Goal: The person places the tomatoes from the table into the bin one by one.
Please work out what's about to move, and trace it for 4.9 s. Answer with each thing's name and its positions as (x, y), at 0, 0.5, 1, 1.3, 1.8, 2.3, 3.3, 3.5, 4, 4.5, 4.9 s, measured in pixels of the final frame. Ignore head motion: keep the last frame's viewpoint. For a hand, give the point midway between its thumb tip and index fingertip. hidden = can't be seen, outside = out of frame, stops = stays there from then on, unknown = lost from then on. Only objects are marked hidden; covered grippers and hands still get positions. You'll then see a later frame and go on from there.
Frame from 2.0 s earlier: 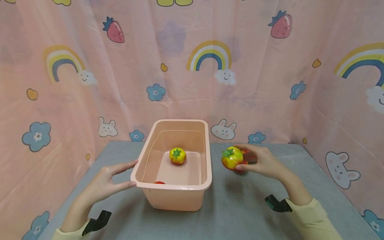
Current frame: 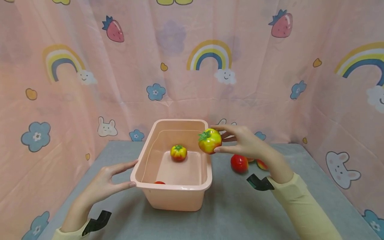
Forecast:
red and yellow tomato: (210, 141) (200, 141) (168, 161) stops
right hand: (218, 140) (209, 140) (215, 138) (220, 139) (230, 141) (239, 143) (253, 150) (257, 151) (264, 152) (269, 153) (270, 153)

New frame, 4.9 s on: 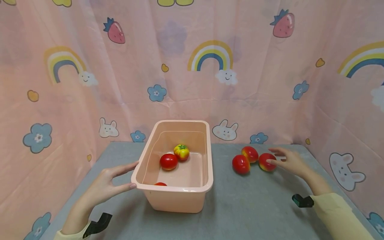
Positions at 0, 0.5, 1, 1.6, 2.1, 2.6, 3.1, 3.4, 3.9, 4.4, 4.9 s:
red and yellow tomato: (268, 162) (268, 162) (268, 162) (267, 162) (267, 163) (269, 163) (269, 163) (269, 162) (267, 161) (263, 161) (258, 159)
right hand: (272, 155) (271, 155) (270, 156) (270, 156) (271, 156) (273, 157) (273, 157) (273, 157) (272, 156) (268, 155) (264, 154)

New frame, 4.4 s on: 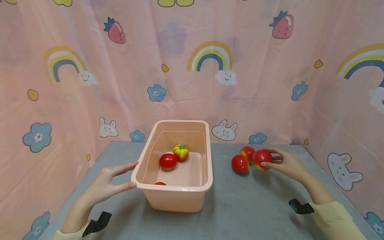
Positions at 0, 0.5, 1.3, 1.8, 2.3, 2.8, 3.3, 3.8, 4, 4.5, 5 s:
red and yellow tomato: (262, 160) (258, 159) (254, 159) (251, 159) (247, 160) (241, 158) (237, 156) (232, 153) (228, 151) (219, 147) (207, 145)
right hand: (267, 155) (263, 154) (258, 155) (255, 155) (251, 156) (247, 155) (242, 152) (237, 150) (234, 149) (225, 145) (213, 142)

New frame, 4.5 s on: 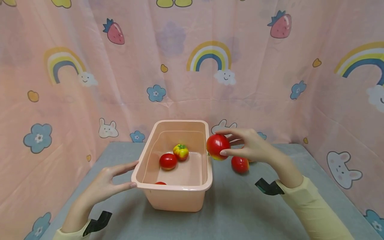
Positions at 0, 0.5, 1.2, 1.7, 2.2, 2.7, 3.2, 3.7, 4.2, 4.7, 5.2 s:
red and yellow tomato: (218, 147) (207, 145) (178, 181) stops
right hand: (225, 144) (213, 142) (213, 140) (225, 141) (234, 143) (242, 145) (247, 149) (251, 153) (252, 158) (251, 160) (248, 159)

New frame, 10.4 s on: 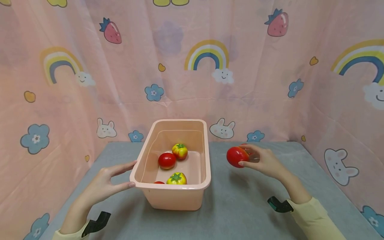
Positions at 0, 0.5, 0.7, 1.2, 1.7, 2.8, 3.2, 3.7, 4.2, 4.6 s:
red and yellow tomato: (238, 157) (236, 156) (235, 155) (233, 153) (230, 149) (215, 141) (208, 140) (198, 139) (187, 183) (187, 183)
right hand: (244, 155) (243, 154) (243, 154) (239, 152) (237, 148) (222, 140) (214, 140) (205, 138) (212, 136) (221, 136)

